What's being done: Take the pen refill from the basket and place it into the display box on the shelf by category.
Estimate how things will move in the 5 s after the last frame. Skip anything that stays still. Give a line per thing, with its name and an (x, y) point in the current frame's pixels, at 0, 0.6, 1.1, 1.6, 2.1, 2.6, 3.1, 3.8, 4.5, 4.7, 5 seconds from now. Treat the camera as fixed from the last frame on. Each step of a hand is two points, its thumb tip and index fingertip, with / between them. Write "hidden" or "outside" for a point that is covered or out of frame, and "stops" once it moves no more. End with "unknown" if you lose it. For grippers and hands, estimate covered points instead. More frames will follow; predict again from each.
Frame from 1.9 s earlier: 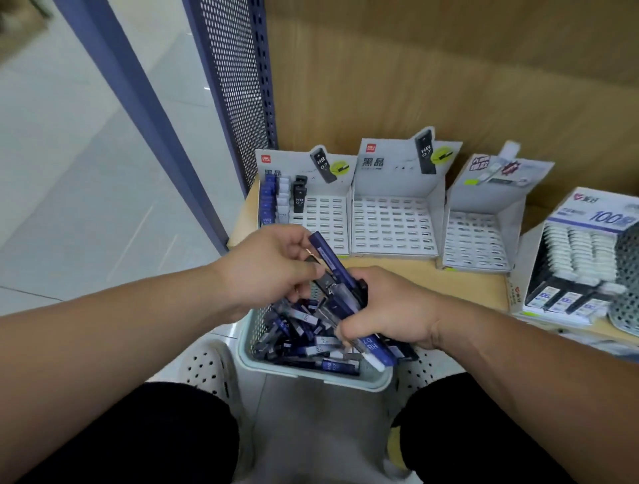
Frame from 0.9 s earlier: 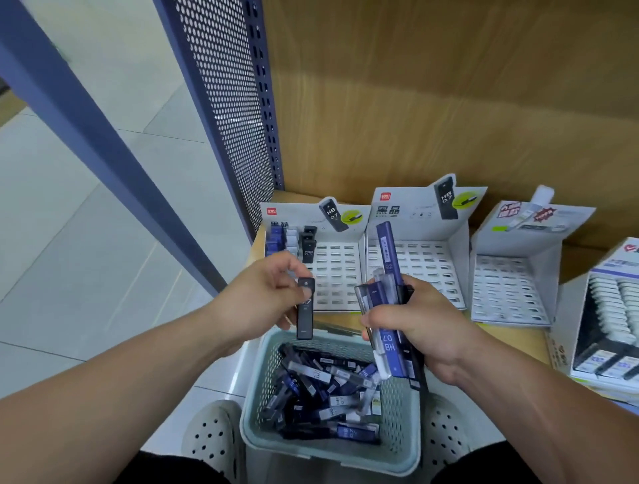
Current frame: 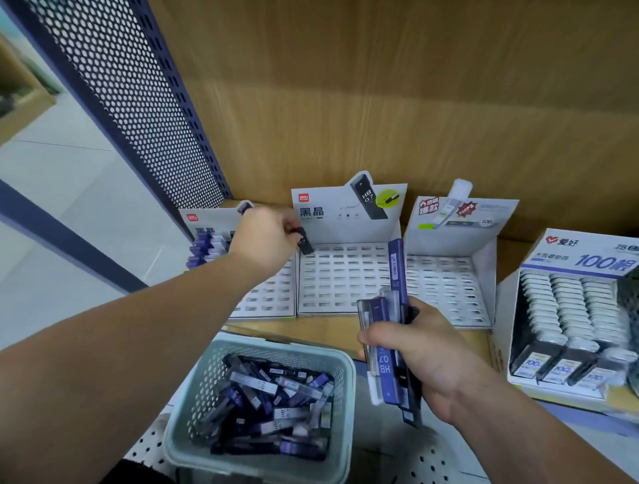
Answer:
bunch of pencil lead cases: (390, 344) (382, 332) (381, 335) (368, 340) (340, 355) (296, 324) (300, 316) (309, 317) (312, 320) (366, 365) (440, 439)
blue lead case: (397, 271) (390, 260) (387, 263) (360, 271) (279, 262) (240, 328) (205, 297) (188, 283) (186, 290) (188, 298) (193, 313)
blue lead case: (385, 364) (377, 350) (376, 352) (368, 366) (337, 382) (291, 330) (293, 320) (303, 322) (307, 328) (361, 369) (430, 442)
left hand: (296, 232)/(300, 231) (300, 240)/(303, 240) (297, 238)/(301, 240) (337, 223)/(344, 243) (260, 237)/(257, 238) (250, 352)/(270, 285) (210, 275)/(205, 268) (176, 288)/(174, 286) (183, 285)/(181, 283) (214, 296)/(210, 286) (357, 433)/(358, 409)
right hand: (362, 344)/(364, 320) (353, 328)/(359, 308) (352, 332)/(358, 311) (340, 346)/(343, 321) (307, 352)/(310, 325) (264, 315)/(270, 298) (271, 309)/(282, 293) (277, 309)/(288, 291) (284, 317)/(294, 297) (334, 354)/(344, 334) (409, 423)/(418, 408)

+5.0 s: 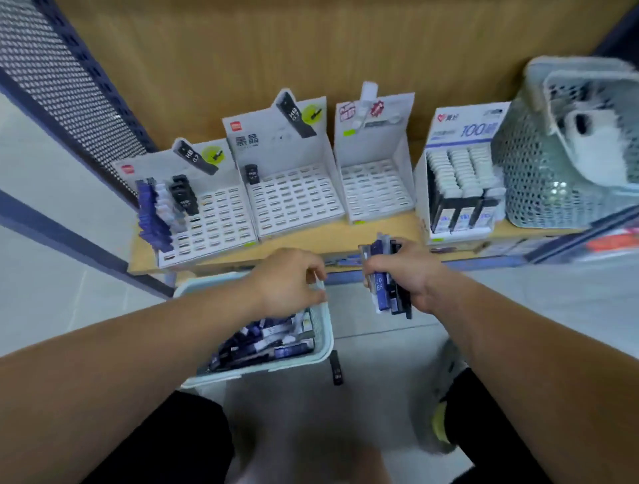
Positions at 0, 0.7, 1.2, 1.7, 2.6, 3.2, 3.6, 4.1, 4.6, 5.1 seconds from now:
bunch of pencil lead cases: (386, 276) (431, 326) (439, 343) (445, 328) (361, 196) (326, 161) (323, 162) (314, 156) (245, 169) (266, 167)
black lead case: (335, 367) (335, 367) (332, 363) (391, 342) (237, 179) (249, 172) (251, 175) hidden hidden hidden
white-capped lead case: hidden hidden hidden hidden hidden hidden hidden hidden (231, 187) (247, 168)
blue lead case: (380, 281) (426, 329) (439, 347) (443, 331) (355, 198) (322, 164) (319, 165) (309, 157) (237, 168) (264, 165)
left hand: (328, 295)/(325, 280) (347, 352)/(345, 351) (341, 371)/(317, 379) (392, 354)/(389, 356) (225, 176)/(219, 171) (236, 167)/(241, 169) (241, 165)/(247, 168) (248, 174)/(249, 182) (222, 161)/(227, 155) (239, 183)/(235, 154)
right hand: (363, 274)/(368, 263) (413, 320)/(418, 313) (425, 335)/(431, 330) (430, 319)/(434, 313) (330, 191)/(333, 184) (300, 155)/(302, 148) (297, 156)/(299, 148) (289, 147)/(290, 141) (216, 151)/(216, 150) (242, 146)/(244, 146)

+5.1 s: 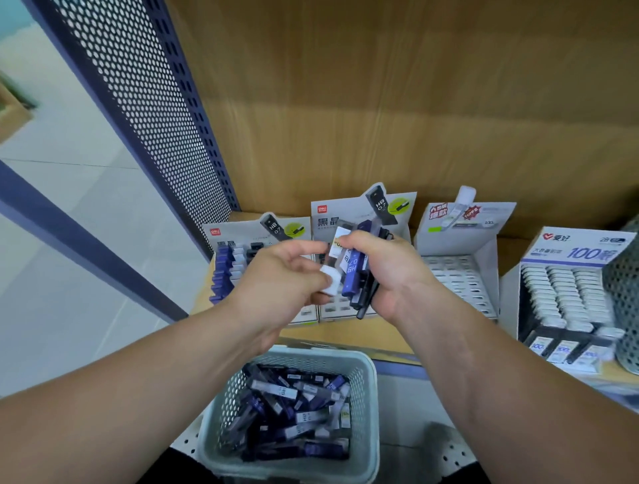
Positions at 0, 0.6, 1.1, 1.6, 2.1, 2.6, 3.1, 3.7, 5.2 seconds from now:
bunch of pencil lead cases: (355, 266) (454, 280) (554, 293) (535, 296) (531, 296) (522, 282) (465, 285) (386, 297) (445, 276)
white-capped lead case: (334, 261) (408, 250) (439, 248) (433, 250) (431, 252) hidden hidden (425, 246) (425, 246)
clear lead case: hidden hidden hidden hidden hidden (542, 275) (483, 282) (346, 281) (346, 244)
blue lead case: (354, 263) (447, 276) (549, 285) (529, 290) (526, 291) (516, 279) (459, 281) (376, 295) (437, 274)
left hand: (328, 282)/(329, 250) (391, 274)/(383, 260) (427, 236)/(433, 234) (424, 237)/(425, 236) (425, 237)/(423, 240) (484, 244)/(483, 263) (433, 282)/(437, 270) (309, 270)/(317, 262) (332, 239)/(337, 242)
right hand: (337, 243)/(337, 240) (429, 258)/(430, 252) (529, 264)/(534, 265) (513, 270)/(512, 265) (510, 270)/(507, 265) (505, 253)/(498, 251) (441, 259)/(440, 255) (353, 278)/(365, 267) (419, 257)/(424, 249)

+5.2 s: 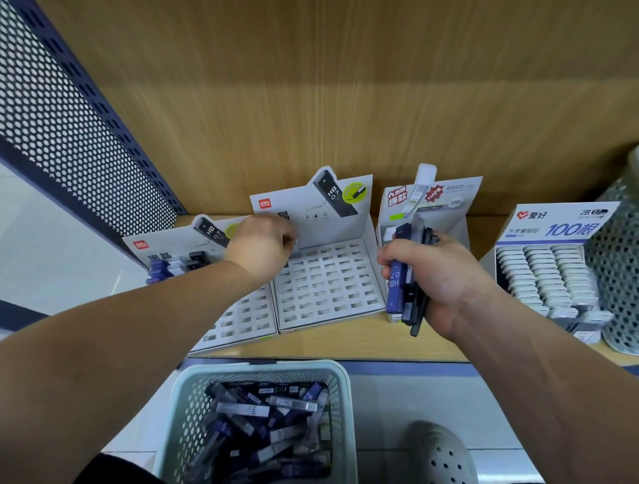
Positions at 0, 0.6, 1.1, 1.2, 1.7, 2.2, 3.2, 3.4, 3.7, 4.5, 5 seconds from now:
bunch of pencil lead cases: (408, 274) (406, 277) (378, 272) (377, 279) (278, 289) (265, 297) (275, 300) (267, 303) (246, 307) (274, 353) (317, 320)
blue lead case: (398, 273) (396, 274) (362, 263) (345, 265) (180, 270) (113, 344) (154, 344) (152, 346) hidden hidden hidden
clear lead case: hidden hidden hidden hidden hidden hidden (269, 286) (264, 286) (246, 288) (262, 325) (274, 276)
left hand: (284, 239)/(291, 242) (288, 249)/(297, 241) (370, 293)/(359, 288) (355, 296)/(339, 294) (156, 287)/(158, 284) (103, 343)/(106, 341) (142, 341)/(160, 336) (157, 324)/(153, 316) (236, 317)/(236, 307) (257, 295)/(270, 282) (253, 276)/(246, 270)
right hand: (377, 255)/(384, 244) (374, 253)/(383, 243) (348, 233)/(362, 234) (340, 228)/(361, 236) (235, 263)/(256, 248) (219, 275)/(238, 259) (233, 274)/(248, 264) (228, 273)/(237, 268) (224, 274)/(214, 282) (198, 339)/(231, 335) (261, 254)/(271, 277)

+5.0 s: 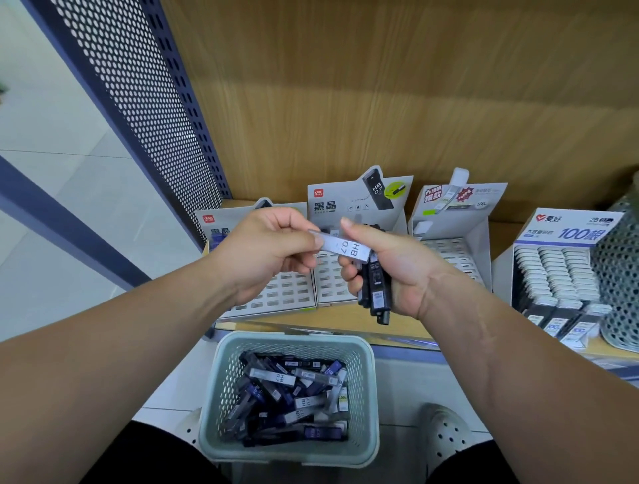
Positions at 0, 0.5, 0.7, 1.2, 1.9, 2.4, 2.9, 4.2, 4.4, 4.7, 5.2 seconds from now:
bunch of pencil lead cases: (375, 282) (402, 284) (425, 281) (436, 279) (440, 271) (422, 274) (419, 280) (424, 264) (425, 263) (423, 274) (435, 273)
clear lead case: (340, 245) (342, 263) (337, 239) (339, 237) (338, 239) hidden hidden hidden (350, 243) (350, 243) hidden
clear lead case: hidden hidden hidden hidden hidden (392, 229) (380, 235) (380, 216) (386, 213) (370, 229) (340, 246)
left hand: (321, 246)/(318, 239) (338, 279)/(352, 252) (337, 231)/(342, 223) (336, 228)/(337, 229) (333, 237)/(331, 245) (382, 219)/(399, 222) (367, 218)/(370, 211) (389, 214)/(378, 192) (376, 196)/(382, 190) (367, 213)/(357, 211) (335, 237)/(332, 239)
right hand: (333, 226)/(338, 246) (374, 243)/(378, 250) (398, 242)/(400, 250) (409, 238)/(410, 244) (415, 227)/(417, 235) (386, 227)/(380, 236) (383, 245)/(373, 245) (389, 230)/(404, 233) (394, 228)/(394, 232) (390, 239)/(390, 244) (406, 238)/(406, 242)

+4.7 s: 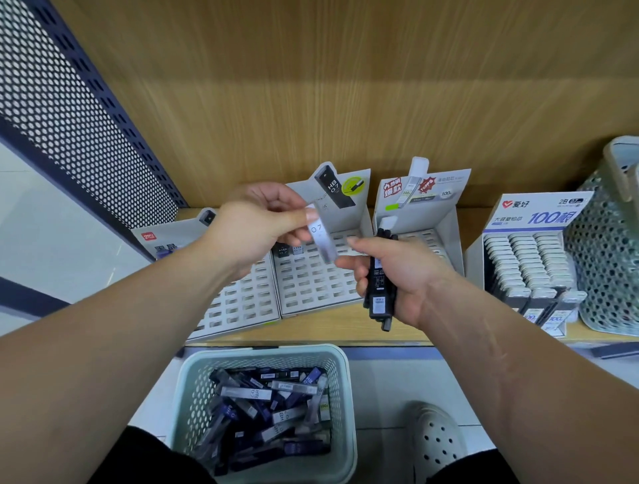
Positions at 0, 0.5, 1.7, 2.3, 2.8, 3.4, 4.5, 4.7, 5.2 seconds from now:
bunch of pencil lead cases: (381, 279) (396, 276) (376, 287) (371, 283) (382, 264) (330, 283) (319, 291) (318, 285) (309, 284)
clear lead case: (321, 234) (299, 251) hidden hidden hidden hidden (279, 255) stops
black lead case: hidden hidden (373, 274) (329, 253) (333, 241) (273, 287) (204, 275) stops
left hand: (315, 217)/(305, 215) (293, 242)/(291, 244) (352, 228)/(362, 235) (312, 212)/(308, 220) (314, 233)/(301, 237) (281, 296)/(299, 241) (191, 264)/(197, 266) (187, 265)/(194, 266) (205, 271)/(206, 272)
right hand: (343, 244)/(344, 249) (361, 240)/(364, 244) (328, 267)/(332, 262) (325, 245)/(316, 251) (353, 229)/(356, 226) (290, 263)/(290, 246) (276, 266)/(287, 262) (278, 261)/(286, 258) (275, 229)/(282, 240)

